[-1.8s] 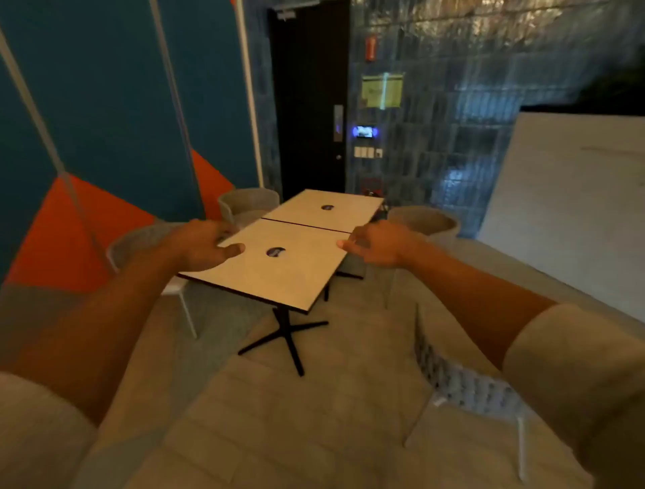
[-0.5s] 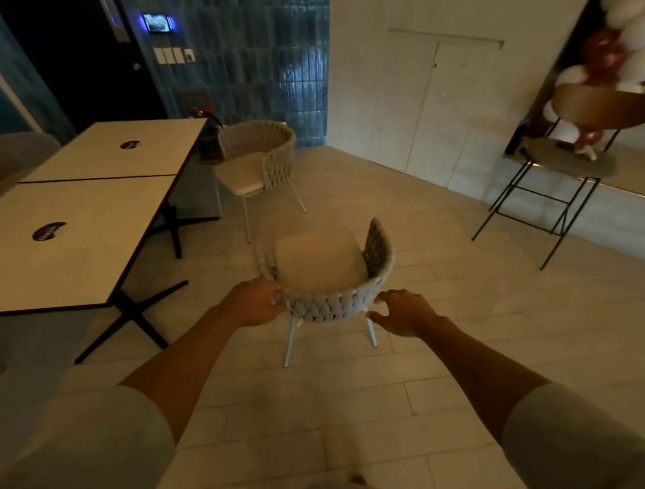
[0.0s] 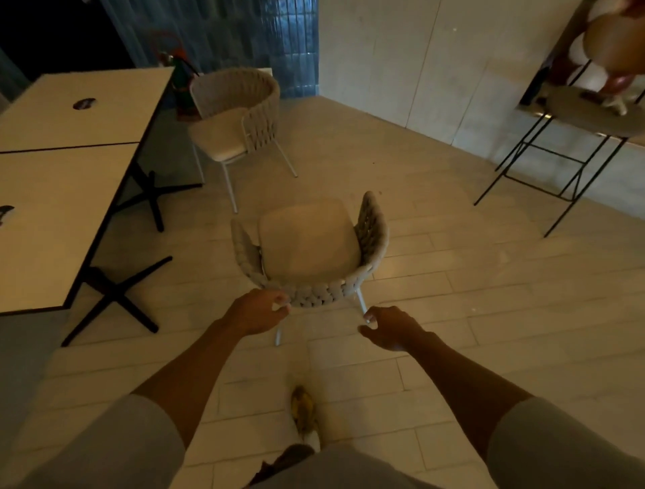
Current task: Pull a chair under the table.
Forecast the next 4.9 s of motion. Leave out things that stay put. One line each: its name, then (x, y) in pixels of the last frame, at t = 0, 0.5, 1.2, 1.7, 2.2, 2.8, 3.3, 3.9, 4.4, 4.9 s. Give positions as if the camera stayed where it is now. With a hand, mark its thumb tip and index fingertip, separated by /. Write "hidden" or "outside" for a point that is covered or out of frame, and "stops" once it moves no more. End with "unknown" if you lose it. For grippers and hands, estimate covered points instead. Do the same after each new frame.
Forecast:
woven-back beige chair: (310, 252) (310, 252) (310, 252) (310, 252) (310, 252) (313, 250) (306, 242) (294, 223) (295, 207) (290, 216)
left hand: (290, 307)/(287, 298) (305, 263)/(300, 264) (319, 242)/(316, 247) (296, 239)/(292, 241) (252, 250)/(233, 251) (255, 264)/(243, 267) (263, 272)/(250, 277) (273, 261)/(258, 270) (275, 251)/(271, 250) (312, 266)/(307, 257)
right hand: (357, 327)/(366, 319) (375, 269)/(383, 272) (384, 233)/(394, 239) unknown

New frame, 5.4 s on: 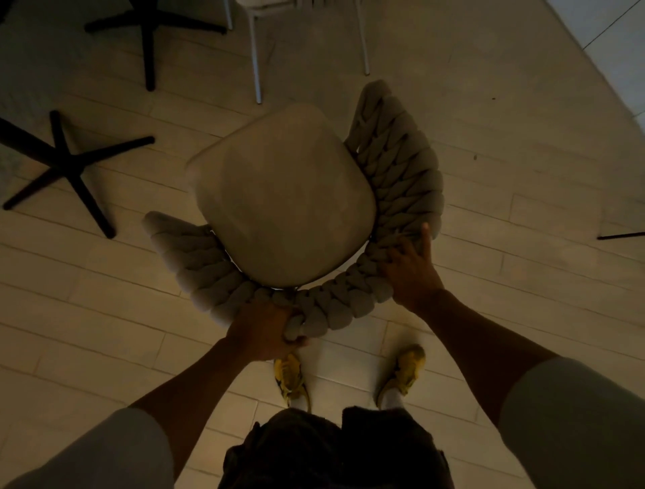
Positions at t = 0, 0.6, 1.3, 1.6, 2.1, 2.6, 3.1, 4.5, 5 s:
woven-back beige chair: (297, 214) (332, 207) (348, 197) (343, 187) (345, 182) (357, 178) (369, 161) (389, 139) (383, 152)
left hand: (308, 342)/(302, 318) (358, 325)/(352, 300) (388, 298)/(380, 280) (388, 287)/(383, 268) (388, 289)/(380, 262) (406, 280)/(394, 259) (435, 248)/(416, 232) (384, 236)/(378, 261) (376, 257)/(380, 268)
right hand: (406, 293)/(392, 273) (430, 265)/(422, 257) (453, 227)/(439, 222) (449, 223)/(440, 218) (458, 222)/(451, 220) (469, 202)/(459, 199) (487, 167)/(460, 167) (436, 52)/(443, 61) (434, 60)/(438, 63)

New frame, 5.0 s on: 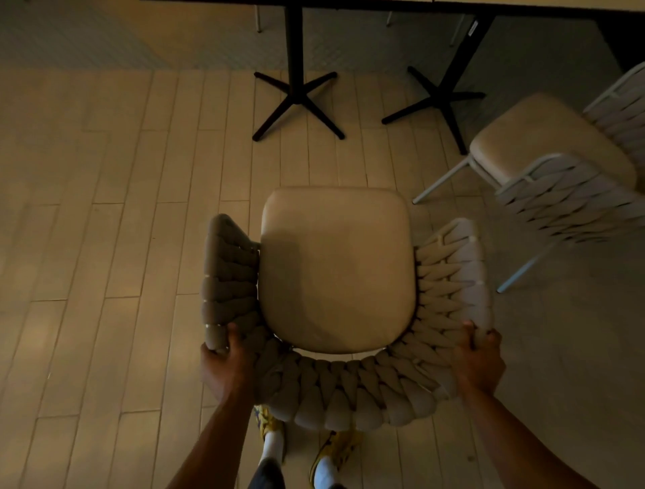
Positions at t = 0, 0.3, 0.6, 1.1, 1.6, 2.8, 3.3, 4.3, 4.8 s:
woven-back beige chair: (341, 297) (307, 297) (294, 295) (295, 296) (293, 294) (294, 198) (290, 145) (320, 60) (323, 46)
left hand: (230, 327)/(227, 340) (195, 328)/(191, 342) (185, 328)/(178, 338) (218, 378)/(199, 353) (265, 386)/(241, 399) (273, 264)/(249, 282) (274, 203)/(253, 220) (301, 110)/(291, 128) (311, 106)/(294, 128)
right hand: (472, 322)/(482, 332) (435, 318)/(445, 325) (422, 317)/(435, 324) (388, 369)/(390, 358) (328, 379)/(341, 389) (329, 263)/(344, 277) (328, 207)/(340, 220) (347, 121)/(358, 133) (360, 112)/(370, 126)

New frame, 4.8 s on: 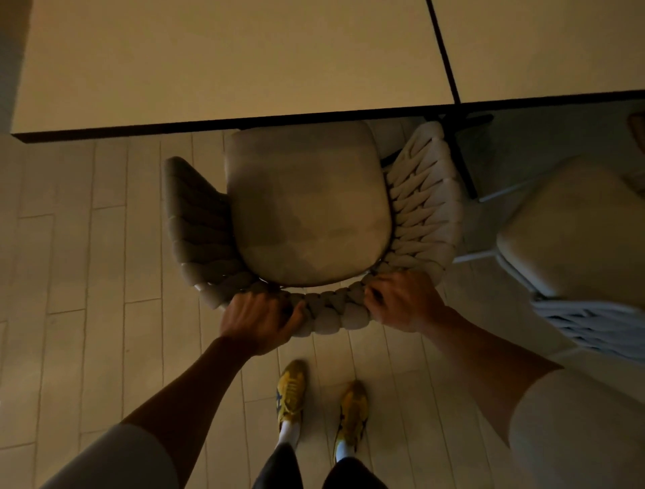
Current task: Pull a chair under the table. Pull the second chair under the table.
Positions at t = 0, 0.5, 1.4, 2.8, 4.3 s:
woven-back beige chair: (312, 222) (312, 218) (351, 222) stops
woven-back beige chair: (590, 252) (590, 252) (590, 252) (590, 252) (592, 268)
left hand: (303, 302)/(282, 310) (315, 303)/(309, 303) outside outside outside
right hand: (370, 286)/(385, 299) (392, 330)/(395, 305) outside outside outside

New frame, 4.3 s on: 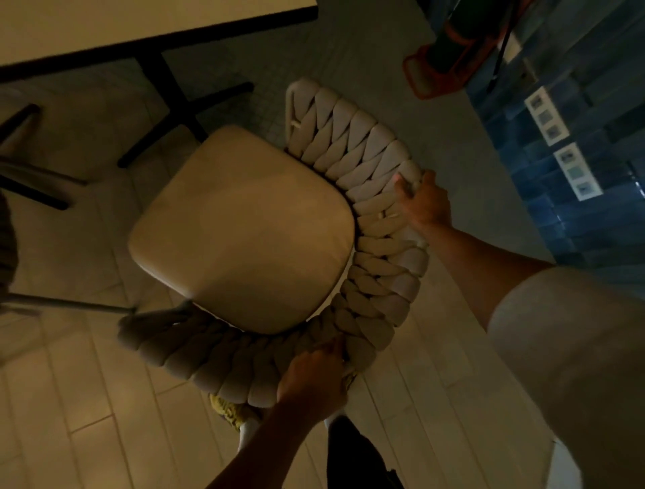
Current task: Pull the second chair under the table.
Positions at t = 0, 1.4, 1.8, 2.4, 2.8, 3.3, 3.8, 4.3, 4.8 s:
woven-back beige chair: (267, 250) (189, 290) (168, 298) (165, 302) (154, 307) (168, 307) (192, 294) (189, 289) (190, 289)
left hand: (344, 373)/(342, 328) (160, 444)/(184, 403) (109, 448)/(139, 422) (55, 436)/(60, 412) outside (21, 393)/(16, 403) (53, 370)/(46, 380) (111, 387)/(16, 380) (192, 426)/(186, 403)
right hand: (398, 176)/(419, 181) (320, 283)/(352, 289) (299, 308)/(327, 313) (289, 295)/(327, 286) (284, 255)/(323, 246) (299, 253)/(328, 248) (325, 244)/(352, 238) (332, 277)/(352, 231) (274, 385)/(283, 363)

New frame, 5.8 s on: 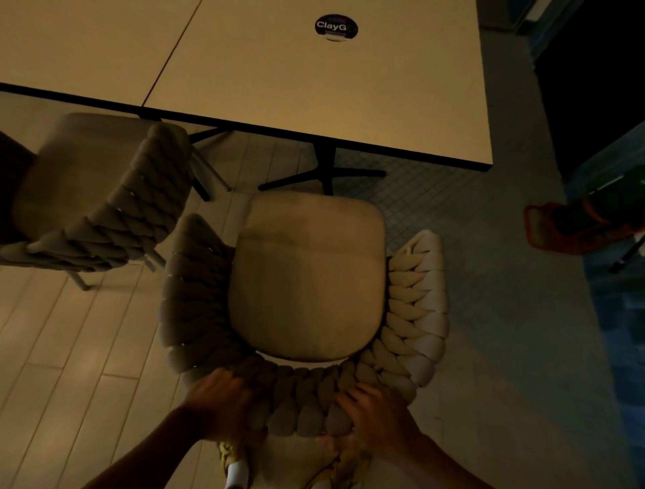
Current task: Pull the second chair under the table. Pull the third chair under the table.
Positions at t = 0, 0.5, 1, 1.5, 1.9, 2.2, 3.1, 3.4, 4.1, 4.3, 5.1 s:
woven-back beige chair: (305, 305) (307, 276) (307, 245) (305, 230) (306, 228) (306, 228) (310, 219) (310, 219) (310, 219) (310, 219) hidden
left hand: (267, 431)/(263, 399) (275, 390)/(273, 358) (276, 341)/(268, 317) (272, 316)/(265, 296) (271, 311)/(265, 291) (271, 309)/(266, 291) (255, 371)/(249, 331) outside/(193, 469) outside outside outside
right hand: (323, 434)/(338, 405) (322, 396)/(340, 367) (319, 349)/(338, 327) (315, 323)/(330, 300) (314, 317)/(331, 298) (315, 314)/(333, 295) (334, 360)/(343, 315) (319, 438)/(331, 432) outside/(66, 429) outside outside

